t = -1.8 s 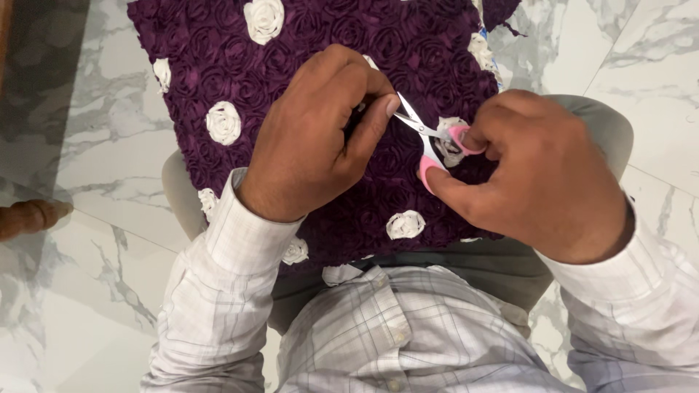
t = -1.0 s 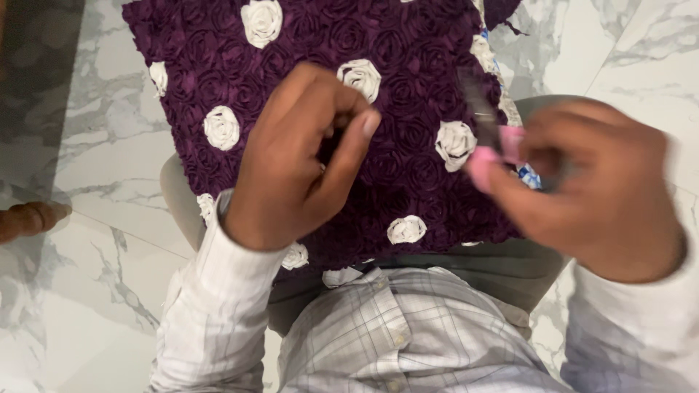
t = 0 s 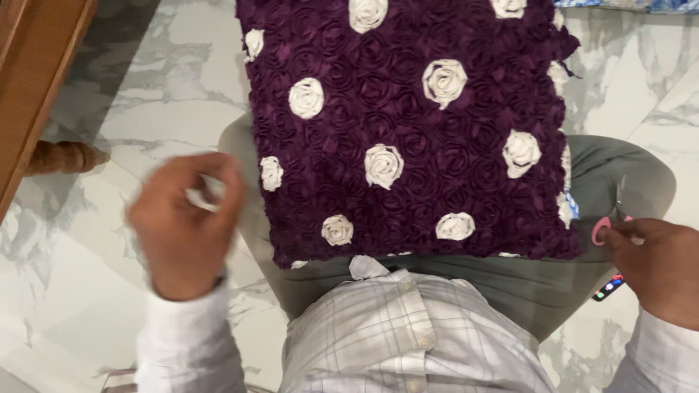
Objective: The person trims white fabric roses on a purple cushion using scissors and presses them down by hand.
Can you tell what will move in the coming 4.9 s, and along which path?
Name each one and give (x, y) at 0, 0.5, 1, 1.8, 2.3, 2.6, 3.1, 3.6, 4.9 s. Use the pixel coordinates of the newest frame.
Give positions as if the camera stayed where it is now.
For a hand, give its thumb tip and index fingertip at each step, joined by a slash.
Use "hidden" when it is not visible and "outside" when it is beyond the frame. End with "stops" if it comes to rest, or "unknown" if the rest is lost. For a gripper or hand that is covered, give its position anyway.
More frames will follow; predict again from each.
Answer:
pink-handled scissors: (617, 216) (633, 215) (626, 215) (636, 208) (644, 208) (645, 208) (641, 210) (635, 209) (479, 79)
left hand: (233, 161)/(226, 157) (313, 65)/(321, 47) (385, 46)/(398, 45) (376, 50)/(407, 37) (392, 44)/(401, 24) (385, 40)/(396, 24) (421, 33)/(390, 39) (386, 31)/(369, 54) (416, 58)/(406, 70)
right hand: (598, 221)/(609, 227) (616, 232)/(638, 234) (610, 228)/(637, 229) (615, 222)/(646, 220) (623, 228)/(651, 230) (628, 223)/(654, 229) (622, 225)/(646, 229) (621, 228)/(643, 232) (493, 115)/(532, 74)

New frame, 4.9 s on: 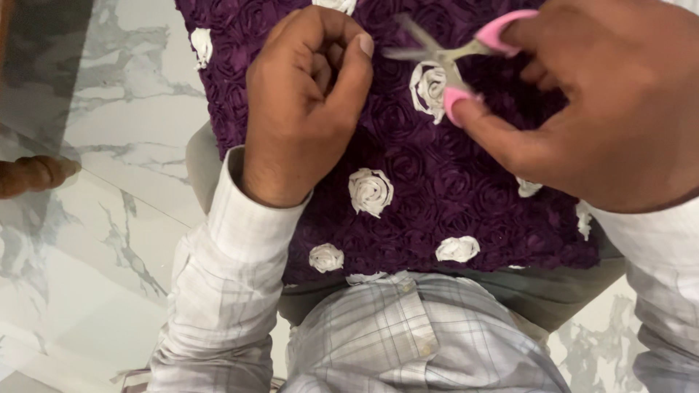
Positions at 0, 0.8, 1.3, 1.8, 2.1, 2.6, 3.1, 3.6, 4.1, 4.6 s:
pink-handled scissors: (446, 58) (430, 53) (420, 53) (454, 37) (453, 84) (412, 85) (412, 85) (402, 80) (400, 73) (452, 73)
left hand: (366, 41)/(357, 57) (370, 44)/(362, 52) (374, 42)/(363, 54) (374, 45)/(366, 56) (357, 45)/(352, 56) (360, 39)/(352, 49) (345, 31)/(340, 54) (352, 37)/(344, 57) (362, 40)/(353, 62) (296, 36)/(298, 63)
right hand: (468, 101)/(510, 45) (447, 97)/(508, 58) (461, 96)/(516, 88) (468, 84)/(506, 63) (456, 131)/(512, 75) (425, 131)/(492, 105) (425, 127)/(491, 106) (416, 121)/(487, 107) (413, 116)/(482, 105) (462, 119)/(514, 106)

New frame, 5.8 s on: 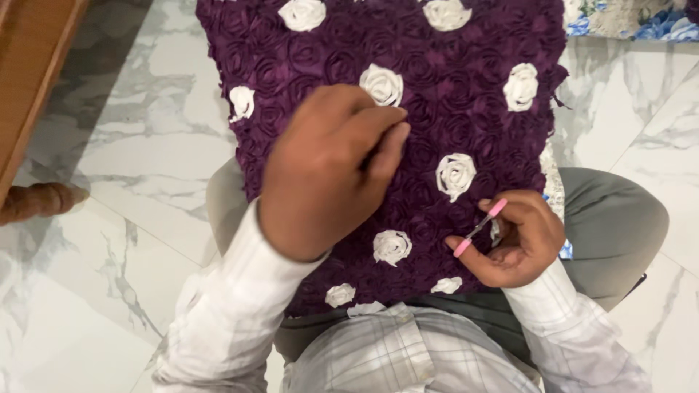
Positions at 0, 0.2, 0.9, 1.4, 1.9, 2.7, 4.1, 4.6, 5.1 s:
pink-handled scissors: (478, 227) (477, 229) (472, 231) (472, 230) (472, 231) (458, 123) (540, 132) (608, 170) (628, 159)
left hand: (397, 127)/(391, 114) (421, 121)/(415, 101) (400, 96)/(399, 90) (412, 103)/(414, 97) (398, 113)/(392, 112) (430, 76)/(425, 73) (276, 112)/(281, 130) (133, 224)/(143, 249) (200, 203)/(180, 198)
right hand: (452, 237)/(494, 210) (451, 240)/(491, 212) (445, 244)/(487, 213) (444, 245)/(486, 211) (443, 244)/(486, 213) (457, 161)/(514, 151) (507, 167)/(546, 170) (583, 183)/(600, 192) (587, 178)/(605, 181)

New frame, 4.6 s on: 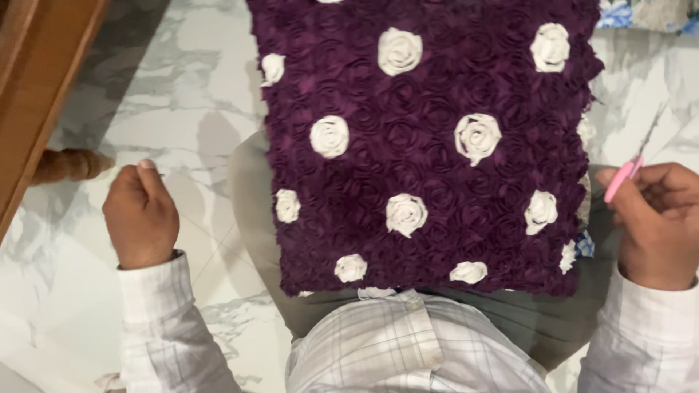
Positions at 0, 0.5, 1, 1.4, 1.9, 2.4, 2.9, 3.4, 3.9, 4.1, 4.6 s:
pink-handled scissors: (633, 164) (658, 152) (638, 140) (681, 154) outside (679, 143) (627, 160) (616, 164) (618, 166) (612, 168) (608, 168)
purple cushion with white fabric roses: (426, 136) (426, 136) (450, 125) (463, 127) (469, 140) (479, 141) (477, 135) stops
left hand: (148, 162)/(154, 189) (220, 147)/(200, 138) (345, 181)/(279, 75) (353, 203)/(278, 90) (376, 199)/(304, 103) (381, 206)/(310, 110) (402, 133)/(359, 76) (432, 163)/(399, 108) (424, 170)/(393, 176) (442, 160)/(420, 144) (463, 170)/(468, 151)
right hand: (606, 174)/(620, 186) (612, 168)/(630, 173) (610, 155)/(620, 143) (648, 176)/(649, 165) outside/(689, 188) (634, 162)/(643, 158) (577, 178)/(608, 167) (565, 182)/(599, 169) (565, 183)/(608, 168) (565, 184)/(619, 170) (564, 182)/(612, 170)

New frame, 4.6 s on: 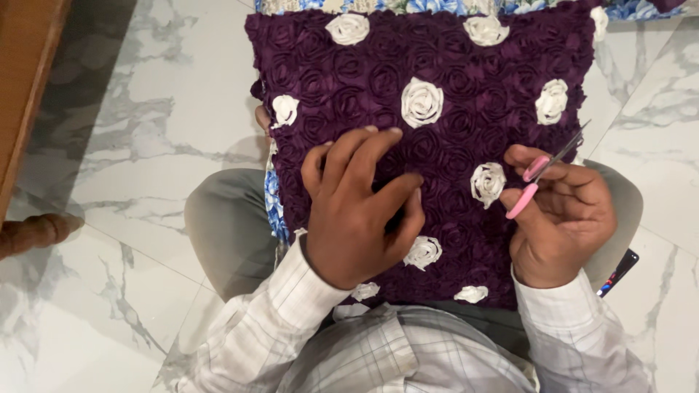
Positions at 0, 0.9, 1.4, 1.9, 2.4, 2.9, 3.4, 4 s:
pink-handled scissors: (537, 175) (535, 176) (533, 180) (525, 183) (523, 187) (521, 187) (561, 196) (570, 190)
left hand: (415, 196)/(416, 180) (445, 221)/(446, 197) (446, 205)/(433, 152) (472, 121)/(461, 80) (458, 96)/(444, 98) (442, 90)/(429, 93) (435, 155)/(426, 125) (426, 231)/(373, 132)
right hand: (504, 191)/(541, 176) (501, 194)/(538, 179) (500, 198)/(536, 181) (493, 203)/(529, 186) (488, 209)/(528, 188) (488, 209)/(526, 190) (525, 205)/(551, 195) (552, 215)/(547, 184)

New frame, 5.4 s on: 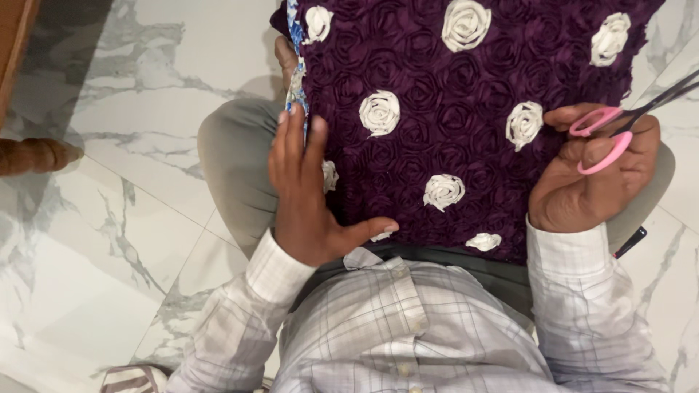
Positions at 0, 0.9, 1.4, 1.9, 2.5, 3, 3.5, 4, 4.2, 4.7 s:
pink-handled scissors: (627, 119) (629, 114) (481, 195) (445, 200) (435, 197) (435, 197) (445, 207) (441, 197) (438, 192) (435, 191)
left hand: (395, 224)/(320, 127) (400, 196)/(393, 190) (393, 182)/(388, 181) (396, 178)/(389, 175) (396, 176)/(391, 174) (398, 174)/(390, 174) (394, 171)/(389, 170) stops
right hand: (597, 139)/(601, 141) (602, 134)/(605, 125) (482, 215)/(516, 202) (456, 223)/(484, 205) (442, 222)/(468, 208) (441, 220)/(468, 215) (457, 230)/(478, 222) (451, 223)/(478, 203) (446, 218)/(474, 197) (445, 214)/(470, 194)

